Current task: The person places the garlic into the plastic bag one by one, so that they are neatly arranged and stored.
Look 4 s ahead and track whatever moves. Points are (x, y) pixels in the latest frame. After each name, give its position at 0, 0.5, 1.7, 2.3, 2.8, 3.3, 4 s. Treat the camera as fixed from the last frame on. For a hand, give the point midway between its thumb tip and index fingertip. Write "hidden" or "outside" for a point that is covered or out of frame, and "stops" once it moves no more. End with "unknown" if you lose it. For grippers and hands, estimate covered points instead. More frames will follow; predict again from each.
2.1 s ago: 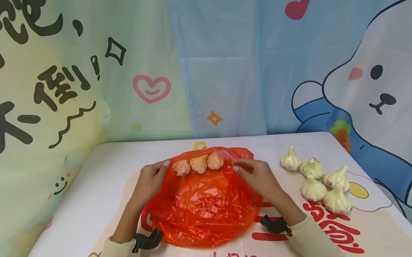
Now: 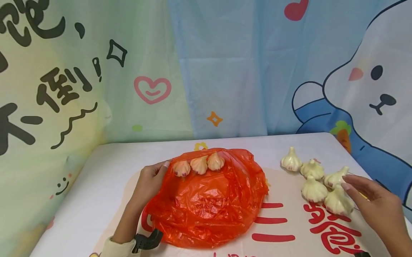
white garlic bulb: (339, 202) (339, 202) (338, 202) (326, 191) (312, 186) (298, 179) (266, 176)
right hand: (346, 177) (347, 184) (345, 187) (336, 177) (320, 171) (306, 165) (269, 163)

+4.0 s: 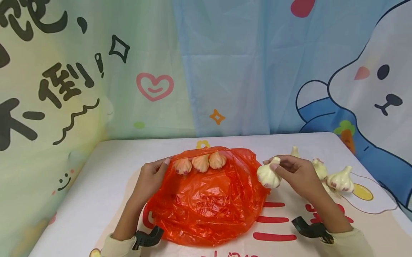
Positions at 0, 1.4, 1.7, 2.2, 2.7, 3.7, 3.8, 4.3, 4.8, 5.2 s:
white garlic bulb: (269, 175) (218, 176) (207, 177) (190, 180) (184, 185) stops
right hand: (272, 162) (220, 165) (210, 165) (193, 169) (187, 173) (185, 175) (186, 175) (187, 176) (192, 172) (199, 173)

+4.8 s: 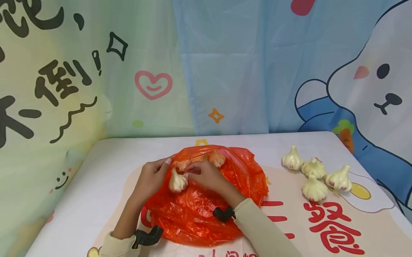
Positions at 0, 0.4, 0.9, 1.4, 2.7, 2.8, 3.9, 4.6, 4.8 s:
right hand: (191, 171) (198, 172) (208, 170) (226, 174) (268, 182) (273, 181) (316, 167) (314, 173) (314, 174)

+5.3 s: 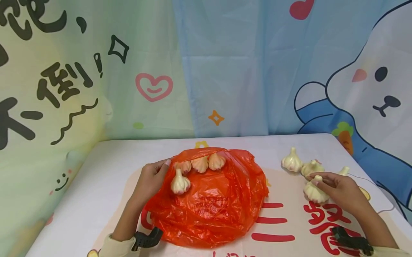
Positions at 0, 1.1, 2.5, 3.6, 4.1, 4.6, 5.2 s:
white garlic bulb: (315, 191) (306, 187) (246, 176) (214, 172) (206, 176) (205, 179) (201, 180)
right hand: (313, 176) (307, 171) (246, 163) (214, 160) (207, 164) stops

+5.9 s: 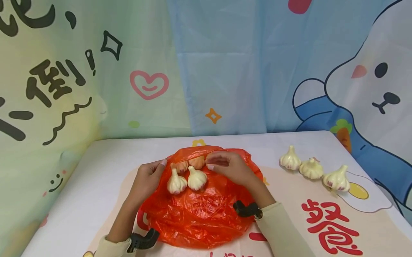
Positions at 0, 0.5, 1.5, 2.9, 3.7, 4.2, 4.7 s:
white garlic bulb: (290, 160) (290, 160) hidden (283, 161) (278, 162) (274, 162) (271, 159)
right hand: (212, 161) (224, 159) (277, 138) (283, 150) (279, 150) (275, 149) (272, 147)

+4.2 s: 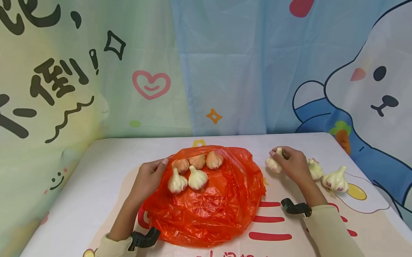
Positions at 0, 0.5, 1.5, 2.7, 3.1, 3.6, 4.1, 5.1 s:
white garlic bulb: (274, 163) (271, 160) (250, 163) (221, 172) (218, 174) stops
right hand: (275, 150) (272, 147) (250, 153) (220, 164) (219, 165) (219, 164) (218, 167) (230, 159)

